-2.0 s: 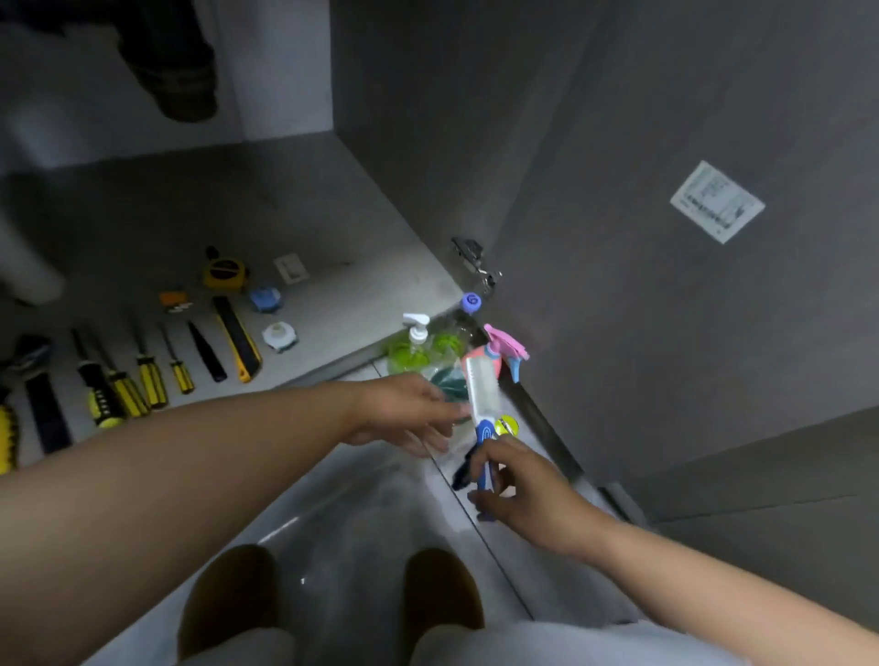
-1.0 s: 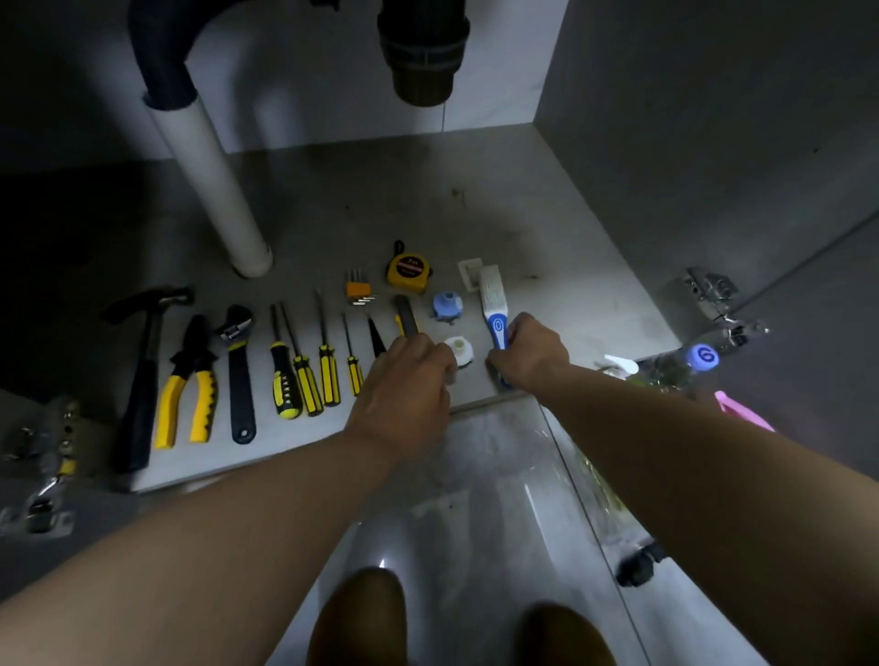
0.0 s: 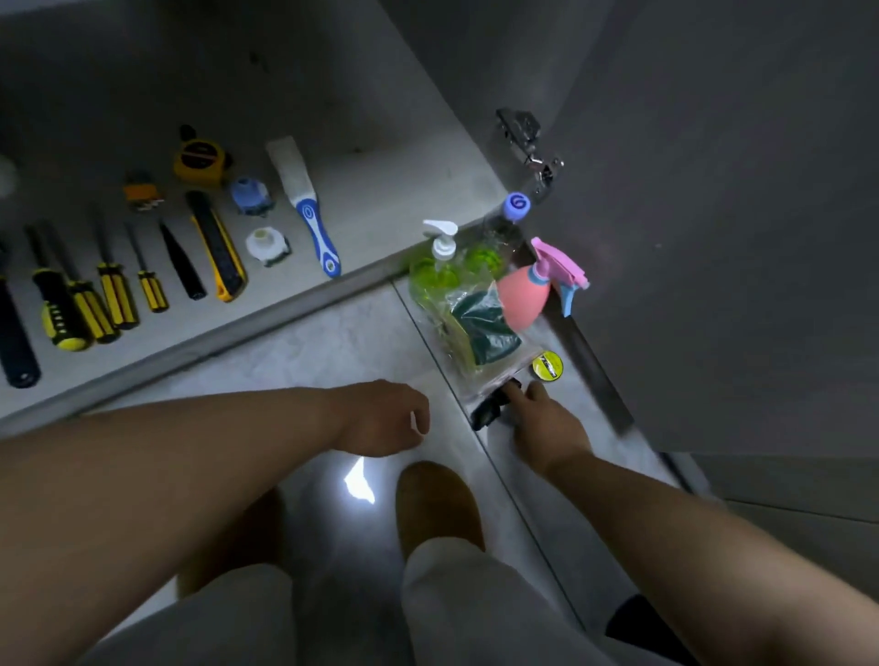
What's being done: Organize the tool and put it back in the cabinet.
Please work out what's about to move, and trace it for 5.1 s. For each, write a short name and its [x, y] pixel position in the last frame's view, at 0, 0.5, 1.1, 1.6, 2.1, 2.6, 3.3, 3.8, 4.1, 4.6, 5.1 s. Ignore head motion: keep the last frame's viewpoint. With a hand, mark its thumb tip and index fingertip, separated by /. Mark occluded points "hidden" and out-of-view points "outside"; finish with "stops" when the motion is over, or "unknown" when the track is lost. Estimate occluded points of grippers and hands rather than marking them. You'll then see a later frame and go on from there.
black bundled cord: [493, 405] [440, 416] [373, 390] [332, 335] outside [24, 118] [266, 119] [307, 144] stops
round yellow tape roll: [547, 365] [547, 365] [545, 366] [477, 309] [372, 220] [349, 230] stops
clear bottle with blue cap: [496, 240] [496, 240] [496, 240] [496, 240] [496, 240] [496, 240] [496, 240] [496, 240] [496, 240] [491, 239] [486, 157]
left hand: [422, 433]/[427, 428] [442, 422]/[439, 390] [364, 401]/[374, 387] [345, 317]/[332, 337] [31, 171]/[48, 157] [67, 177]/[81, 154] [85, 173]/[87, 161] [87, 194]/[109, 178] [144, 194]/[164, 187] [328, 207]/[338, 213] [323, 208]/[336, 215]
right hand: [524, 430]/[503, 384] [448, 432]/[444, 419] [530, 383]/[551, 345] [477, 444]/[485, 429] [365, 245]/[362, 208] [354, 253]/[354, 219] [318, 154]/[330, 143] [330, 180]/[334, 178] [369, 194]/[368, 178] [526, 220]/[512, 208] [488, 69]/[504, 60]

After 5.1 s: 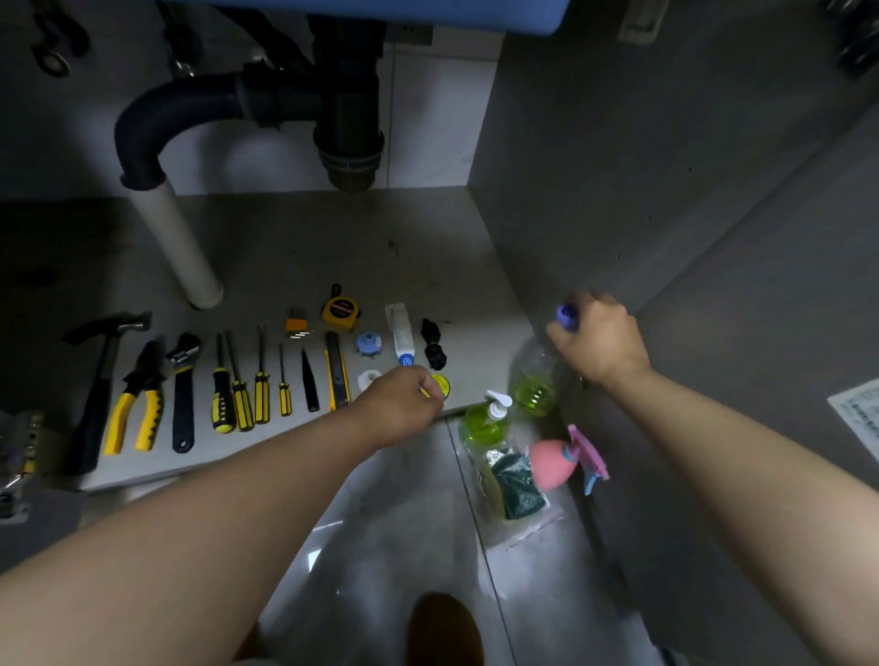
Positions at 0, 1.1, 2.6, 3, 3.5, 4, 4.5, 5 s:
clear bottle with blue cap: [544, 368] [525, 275] stops
green soap pump bottle: [485, 422] [484, 421] [448, 396] [436, 353] [471, 305] [464, 301] stops
pink spray bottle: [558, 461] [558, 461] [540, 458] [531, 341] [527, 324] [530, 320] [533, 335] [530, 324]
left hand: [438, 397]/[443, 401] [430, 402]/[436, 409] [480, 402]/[446, 363] [470, 356]/[434, 322] [496, 310]/[468, 273] [480, 314]/[462, 273] [487, 380]/[481, 360] [475, 382]/[477, 369]
right hand: [556, 325]/[568, 320] [500, 409]/[508, 387] [571, 425]/[590, 432] [570, 303]/[582, 303] [562, 300]/[563, 284] [559, 295]/[564, 276] [573, 362]/[572, 316] [556, 288]/[565, 272]

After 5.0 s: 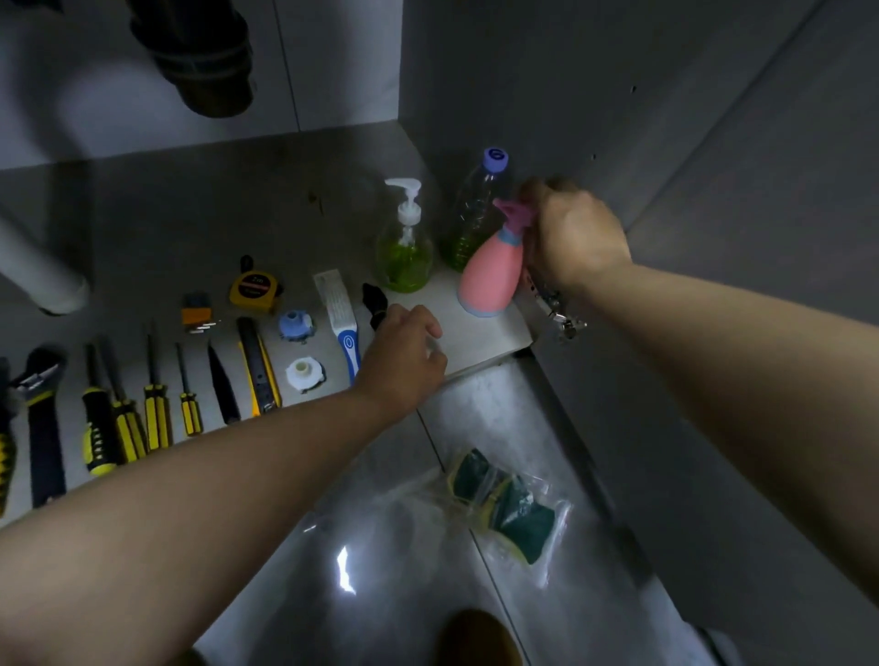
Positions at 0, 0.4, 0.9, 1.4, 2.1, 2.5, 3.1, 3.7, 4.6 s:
bagged green and yellow sponges: [505, 505] [505, 505] [498, 504] [490, 486] [482, 487] [337, 540] hidden hidden hidden
left hand: [434, 352]/[436, 335] [443, 360]/[449, 345] [460, 486]/[446, 435] [464, 474]/[455, 454] [444, 460]/[416, 424] [387, 326]/[445, 376] unknown
right hand: [520, 214]/[529, 192] [539, 251]/[534, 215] [495, 532]/[525, 439] [499, 511]/[515, 451] [478, 457]/[463, 463] [445, 299]/[350, 299] unknown

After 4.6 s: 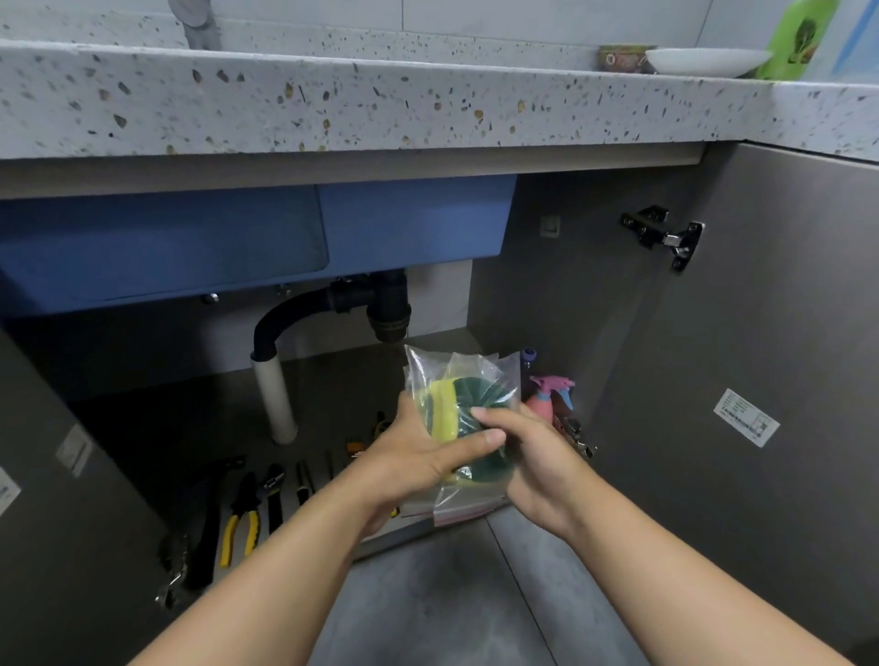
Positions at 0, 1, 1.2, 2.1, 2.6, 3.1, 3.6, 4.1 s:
bagged green and yellow sponges: [464, 428] [480, 459] [487, 414] [469, 428] [473, 434] [500, 441] [502, 441] [500, 427]
left hand: [505, 443]/[452, 390] [443, 393]/[428, 423] [472, 413]/[480, 432] [493, 382]/[465, 382] [490, 390]/[484, 381] [513, 431]/[518, 445] [512, 432]/[502, 443] [502, 426]/[481, 419]
right hand: [470, 417]/[457, 396] [516, 438]/[503, 414] [511, 435]/[507, 386] [471, 425]/[466, 392] [506, 384]/[462, 394] [508, 428]/[508, 434] [519, 442]/[518, 450] [517, 425]/[521, 434]

